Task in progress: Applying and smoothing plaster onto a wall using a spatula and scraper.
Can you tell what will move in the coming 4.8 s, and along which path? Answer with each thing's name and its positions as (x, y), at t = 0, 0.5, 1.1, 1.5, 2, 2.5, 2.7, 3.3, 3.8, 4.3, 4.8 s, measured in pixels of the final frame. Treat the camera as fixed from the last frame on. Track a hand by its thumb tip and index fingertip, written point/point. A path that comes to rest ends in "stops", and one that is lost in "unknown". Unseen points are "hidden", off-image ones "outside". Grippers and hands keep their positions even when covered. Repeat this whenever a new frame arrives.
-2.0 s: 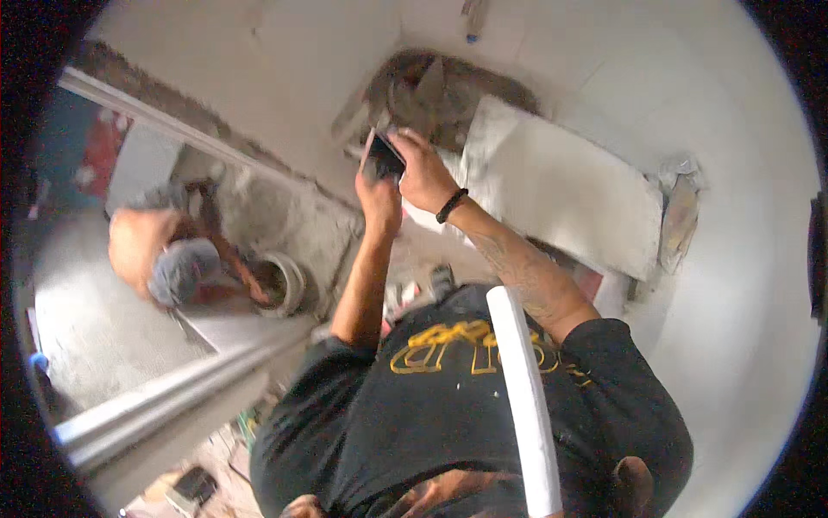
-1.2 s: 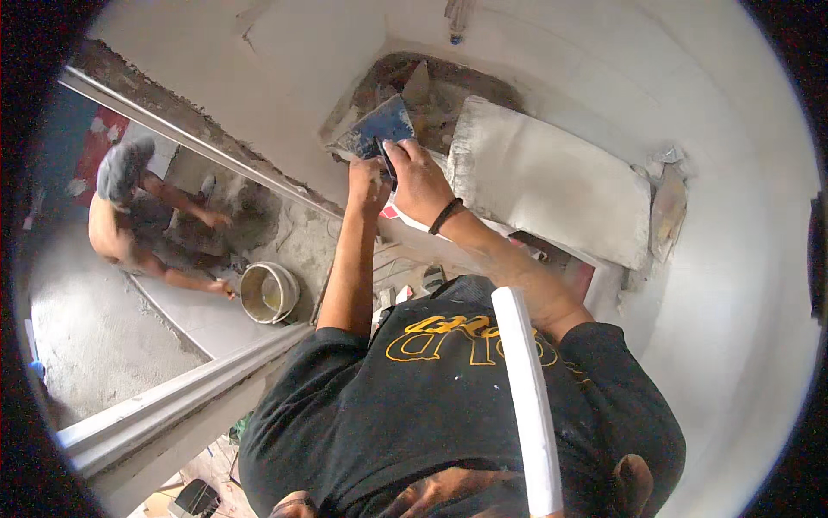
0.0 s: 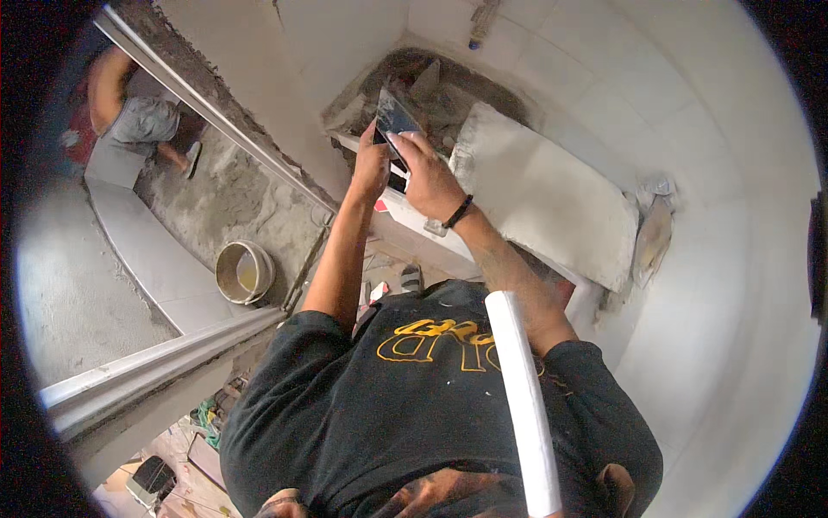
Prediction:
dark blue steel scraper blade: (395, 126) (388, 120) (383, 148) (384, 116) (333, 125) (359, 149) (339, 149) (418, 146) (404, 150) (391, 148) (366, 142)
dark blue steel scraper blade: hidden hidden (416, 89) (405, 139) (362, 147) (386, 168) (445, 106) (444, 104) (406, 117) (436, 123) (407, 172)
left hand: (396, 143)/(395, 115) (396, 134)/(401, 110) (375, 142)/(367, 113) (372, 126)/(375, 115) (313, 139)/(312, 134) (343, 160)/(343, 156) (336, 159)/(335, 156) (413, 160)/(414, 139) (398, 171)/(402, 157) (385, 164)/(385, 162) (345, 158)/(351, 155)
right hand: (415, 168)/(395, 139) (401, 131)/(393, 101) (443, 104)/(440, 91) (439, 130)/(425, 106) (467, 79)/(471, 73) (394, 177)/(390, 158) (444, 130)/(448, 125) (446, 133)/(469, 97) (420, 137)/(434, 100) (431, 145)/(464, 106) (425, 189)/(437, 152)

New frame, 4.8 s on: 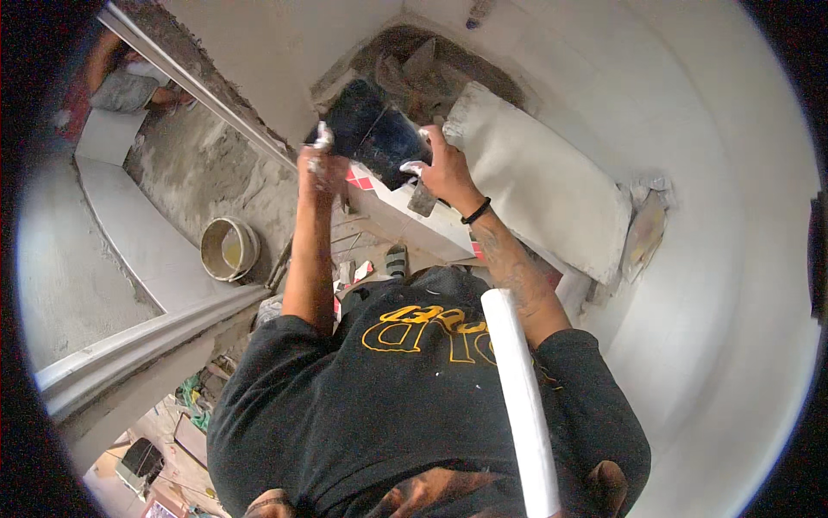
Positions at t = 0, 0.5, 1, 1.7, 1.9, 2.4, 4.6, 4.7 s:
dark blue steel scraper blade: (352, 117) (352, 153) (354, 190) (317, 180) (315, 198) (325, 201) (513, 190) (522, 201)
dark blue steel scraper blade: (392, 149) (398, 149) (386, 127) (415, 164) hidden hidden (554, 206) (559, 210)
left hand: (329, 133)/(335, 130) (356, 186)/(364, 155) (339, 178)/(329, 152) (312, 176)/(307, 168) (313, 195)/(301, 186) (319, 207)/(311, 200) (490, 166)/(495, 165) (510, 178)/(512, 179)
right hand: (409, 167)/(425, 129) (396, 169)/(393, 152) (411, 156)/(415, 142) (427, 167)/(422, 166) (405, 160)/(406, 162) (387, 162)/(389, 166) (564, 205)/(547, 194) (572, 213)/(558, 202)

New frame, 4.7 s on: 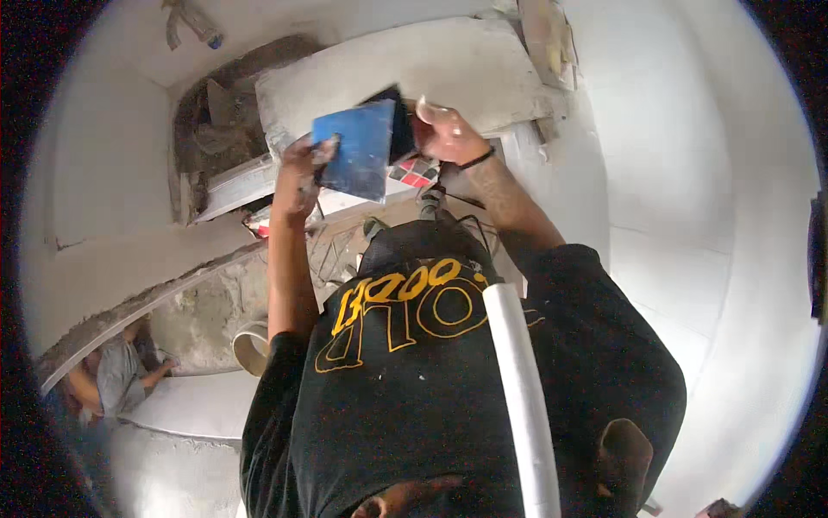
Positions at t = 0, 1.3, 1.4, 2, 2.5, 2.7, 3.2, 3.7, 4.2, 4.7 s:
dark blue steel scraper blade: (353, 150) (393, 160) (372, 155) (269, 193) (226, 197) (206, 237) (206, 285) (223, 235) (239, 239) (227, 237)
dark blue steel scraper blade: (395, 120) (399, 111) (429, 105) (375, 153) (327, 176) (426, 81) (471, 37) (380, 71) (358, 76) hidden
left hand: (320, 148)/(327, 142) (370, 149)/(371, 141) (350, 152)/(351, 145) (245, 213)/(245, 199) (216, 227)/(212, 213) (198, 254)/(192, 245) (200, 294)/(194, 288) (216, 249)/(212, 244) (230, 253)/(226, 248) (219, 249)/(211, 241)
right hand: (407, 112)/(389, 112) (410, 126)/(406, 119) (443, 108)/(447, 102) (414, 156)/(410, 139) (357, 183)/(356, 174) (413, 102)/(415, 98) (446, 59)/(445, 52) (378, 96)/(378, 91) (366, 104)/(355, 99) (390, 46)/(397, 48)

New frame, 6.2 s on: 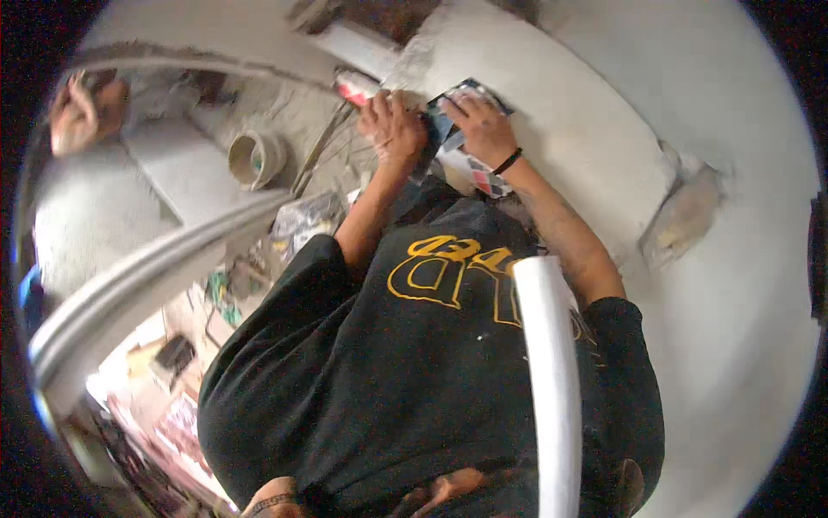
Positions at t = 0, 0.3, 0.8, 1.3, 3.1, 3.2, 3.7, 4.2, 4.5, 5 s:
dark blue steel scraper blade: (430, 140) (426, 147) (348, 62) (462, 28) hidden hidden hidden hidden hidden hidden
dark blue steel scraper blade: (468, 106) (488, 112) (397, 80) hidden (351, 289) (342, 261) (327, 270) (314, 278) (307, 283) (317, 276)
left hand: (414, 111)/(401, 94) (424, 110)/(420, 101) (323, 44)/(328, 39) (432, 33)/(444, 20) (592, 316)/(604, 313) (584, 339)/(596, 338) (450, 378)/(446, 381) (420, 383)/(420, 386) (392, 394)/(396, 396) (367, 403)/(369, 404)
right hand: (463, 125)/(448, 106) (486, 121)/(473, 101) (419, 86)/(427, 73) (406, 111)/(419, 108) (350, 294)/(349, 290) (340, 269)/(336, 264) (391, 192)/(386, 182) (370, 221)/(367, 211) (302, 284)/(297, 278) (343, 243)/(342, 234)

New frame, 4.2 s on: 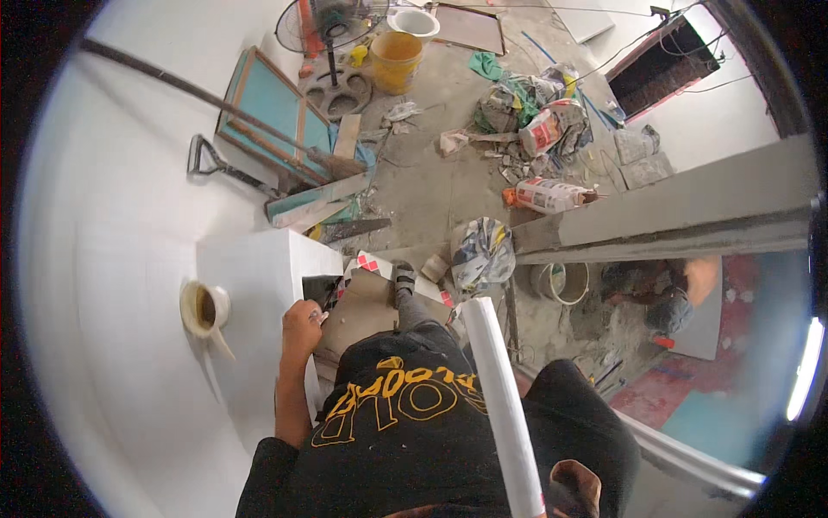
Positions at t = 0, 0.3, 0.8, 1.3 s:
left hand: (320, 315)/(317, 315) (325, 267)/(320, 271) (322, 193)/(319, 193) (392, 129)/(389, 126)
right hand: (478, 335)/(485, 335) (490, 229)/(497, 227) (483, 301)/(489, 303) (477, 253)/(480, 255)

